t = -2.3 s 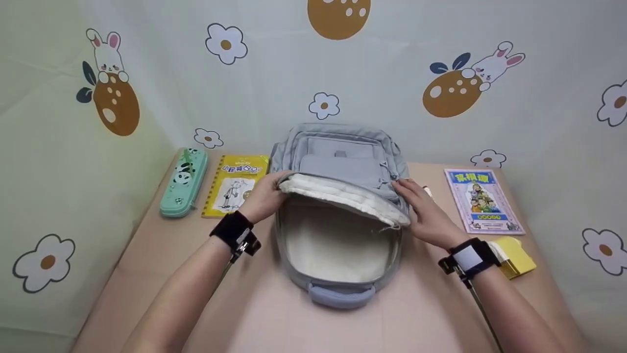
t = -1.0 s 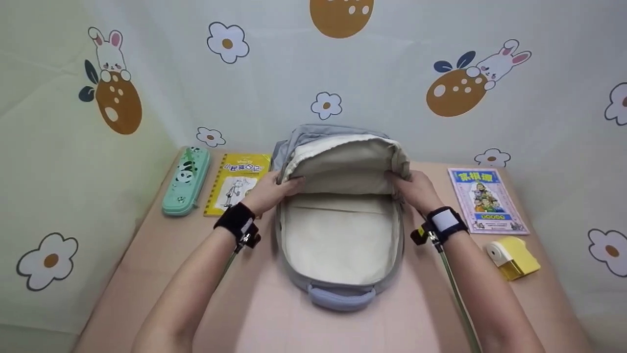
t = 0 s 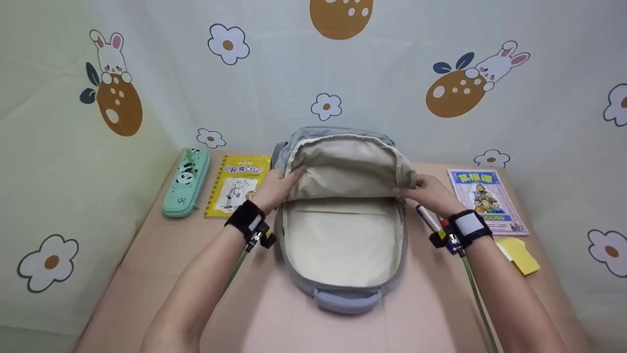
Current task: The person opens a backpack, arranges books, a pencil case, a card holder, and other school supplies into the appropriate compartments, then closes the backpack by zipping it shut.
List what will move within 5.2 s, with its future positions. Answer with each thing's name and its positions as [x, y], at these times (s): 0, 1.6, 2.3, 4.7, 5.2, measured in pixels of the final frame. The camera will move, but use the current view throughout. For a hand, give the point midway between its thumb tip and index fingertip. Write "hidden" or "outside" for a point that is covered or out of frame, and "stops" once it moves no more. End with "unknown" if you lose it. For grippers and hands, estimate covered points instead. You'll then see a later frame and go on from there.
pink illustrated book: [487, 200] [487, 200] [480, 199] [485, 175] [466, 173]
right hand: [394, 194] [502, 219] [488, 221] [510, 187] [491, 190]

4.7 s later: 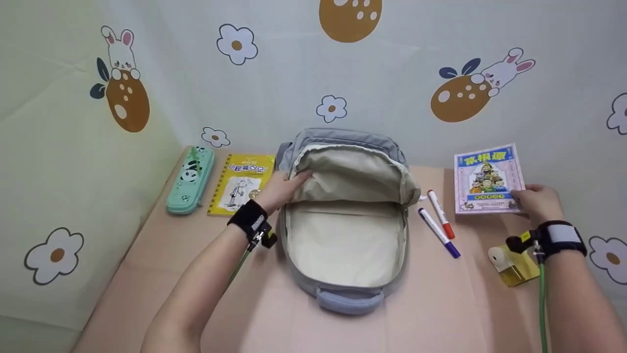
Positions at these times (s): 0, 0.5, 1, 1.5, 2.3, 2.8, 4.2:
pink illustrated book: [489, 179] [471, 177] [398, 243] [370, 246] [352, 211] [346, 208] [345, 212]
right hand: [513, 192] [495, 194] [430, 237] [391, 248] [369, 216] [362, 205] [422, 200]

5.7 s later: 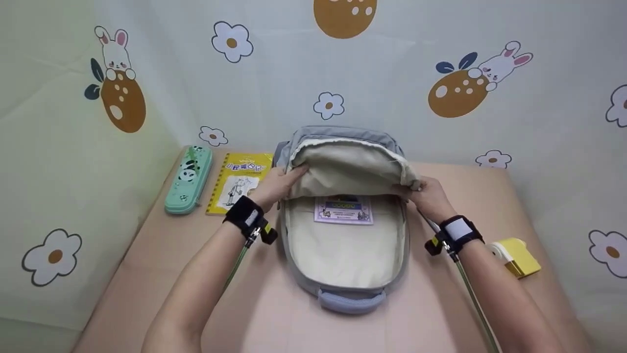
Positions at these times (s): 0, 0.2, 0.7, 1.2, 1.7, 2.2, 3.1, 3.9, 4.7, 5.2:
yellow spiral-print book: [240, 183] [240, 183] [240, 183] [240, 183] [240, 183] [242, 184] [244, 182] [233, 155] [290, 169] [346, 251]
left hand: [302, 175] [302, 174] [302, 171] [292, 175] [242, 178] [238, 206] [223, 201] [205, 168] [251, 178] [312, 244]

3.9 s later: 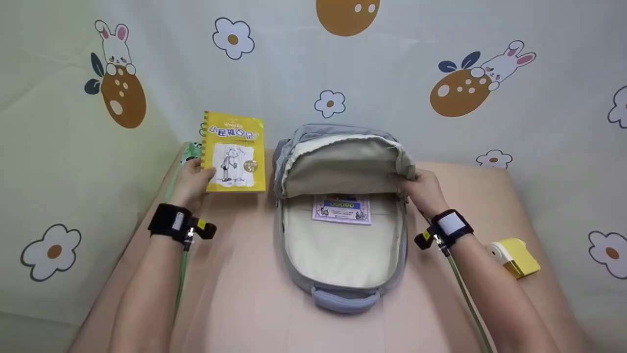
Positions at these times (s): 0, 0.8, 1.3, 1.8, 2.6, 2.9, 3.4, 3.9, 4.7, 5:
yellow spiral-print book: [233, 152] [291, 167] [346, 250] [334, 234] [343, 210] [340, 205] stops
left hand: [205, 165] [252, 175] [312, 242] [311, 236] [316, 205] [313, 197] [307, 199] [273, 200] [283, 191] [278, 196]

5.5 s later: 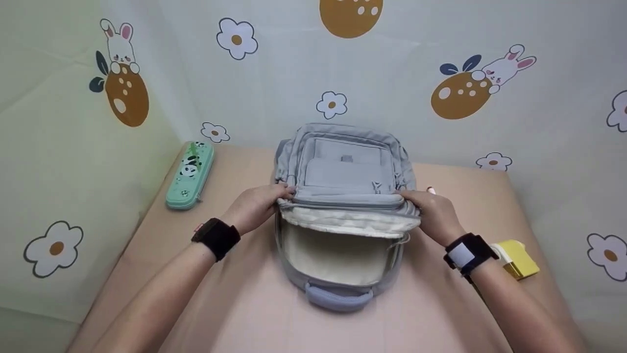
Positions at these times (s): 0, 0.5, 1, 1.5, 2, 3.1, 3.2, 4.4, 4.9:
left hand: [285, 201] [286, 210] [280, 221] [282, 223] [283, 226] [276, 205] stops
right hand: [400, 201] [396, 211] [392, 218] [393, 226] [392, 228] [386, 237] [386, 235] [301, 208] [280, 212]

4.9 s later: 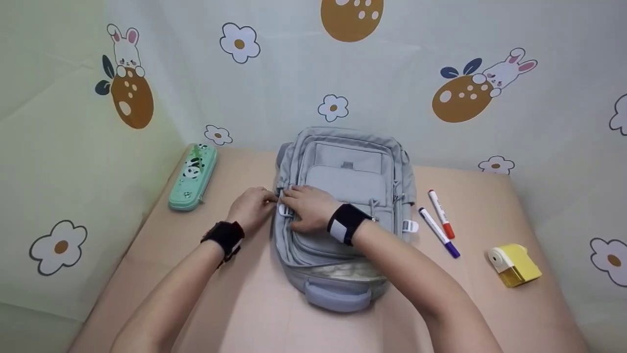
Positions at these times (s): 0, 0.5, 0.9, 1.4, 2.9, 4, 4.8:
left hand: [272, 205] [274, 206] [270, 207] [266, 215] [265, 218] [266, 236] [264, 238]
right hand: [281, 213] [280, 215] [282, 217] [282, 217] [284, 226] [281, 236] [318, 279]

